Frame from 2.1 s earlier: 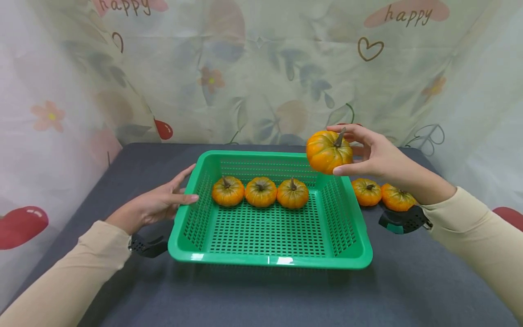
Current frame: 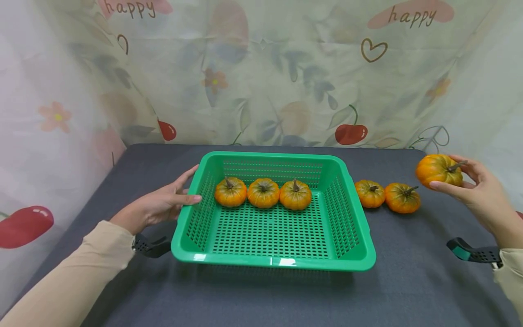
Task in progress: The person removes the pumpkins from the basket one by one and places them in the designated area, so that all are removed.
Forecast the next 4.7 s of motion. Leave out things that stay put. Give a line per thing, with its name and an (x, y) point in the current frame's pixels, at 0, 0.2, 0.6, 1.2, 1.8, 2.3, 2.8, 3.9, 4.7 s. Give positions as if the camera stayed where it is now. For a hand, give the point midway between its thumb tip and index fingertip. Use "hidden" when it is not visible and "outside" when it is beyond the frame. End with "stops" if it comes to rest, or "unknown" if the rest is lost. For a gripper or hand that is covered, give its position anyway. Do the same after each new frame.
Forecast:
small orange pumpkin: (439, 173) (443, 176) (445, 185) (441, 197) (437, 201) stops
right hand: (431, 168) (435, 171) (438, 180) (435, 192) (432, 194) (432, 194) (432, 194) (437, 193) (452, 176)

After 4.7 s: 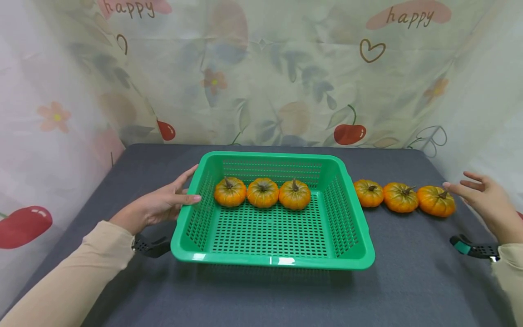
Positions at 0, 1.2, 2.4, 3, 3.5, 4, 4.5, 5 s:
right hand: (450, 175) (394, 143) (309, 159) (293, 175) (288, 189) (288, 198) (289, 198) (289, 194)

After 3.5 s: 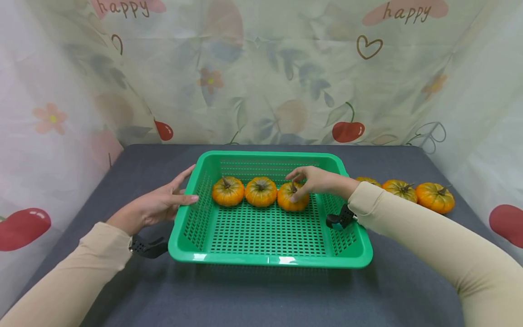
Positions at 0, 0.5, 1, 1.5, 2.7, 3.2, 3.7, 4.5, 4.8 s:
small orange pumpkin: (293, 197) (293, 200) (292, 200) (294, 196) (332, 158) (356, 158) (375, 169) (386, 197) (381, 208)
right hand: (287, 188) (287, 197) (287, 197) (287, 192) (328, 154) (351, 153) (369, 163) (380, 190) (376, 199)

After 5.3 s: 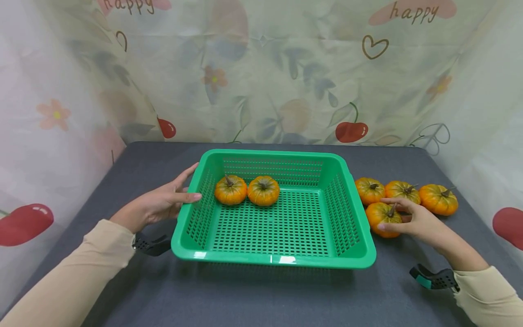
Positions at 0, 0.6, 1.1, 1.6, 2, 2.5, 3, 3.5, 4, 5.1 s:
right hand: (375, 209) (372, 212) (371, 213) (371, 213) (373, 212) (386, 193) (385, 147) (351, 134) (302, 143) (261, 176)

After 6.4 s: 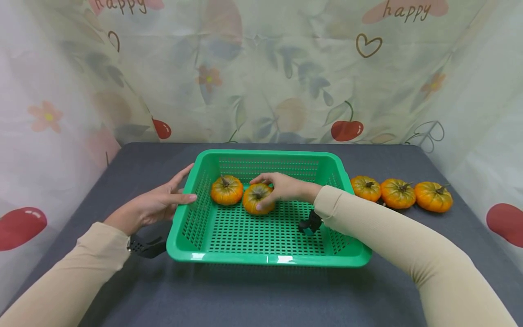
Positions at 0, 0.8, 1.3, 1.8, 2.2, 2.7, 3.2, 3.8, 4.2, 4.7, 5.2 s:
small orange pumpkin: (259, 199) (261, 191) (270, 172) (287, 159) (308, 149) (329, 151) (364, 152) (398, 170) (414, 188) (422, 205) (419, 218)
right hand: (253, 194) (256, 185) (266, 168) (284, 153) (303, 143) (324, 145) (361, 145) (397, 163) (412, 179) (415, 195) (411, 205)

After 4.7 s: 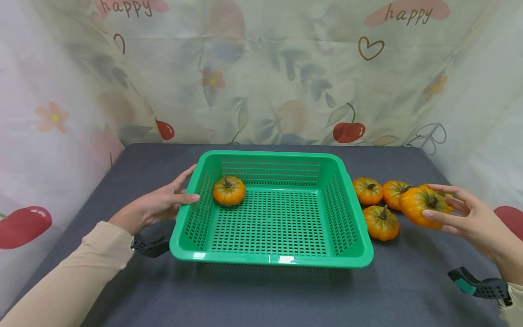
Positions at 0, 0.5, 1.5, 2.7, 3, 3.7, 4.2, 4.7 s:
small orange pumpkin: (424, 207) (421, 220) (417, 226) stops
right hand: (417, 197) (413, 207) (411, 214) (412, 213) (412, 213) (412, 212) (417, 209) (421, 189)

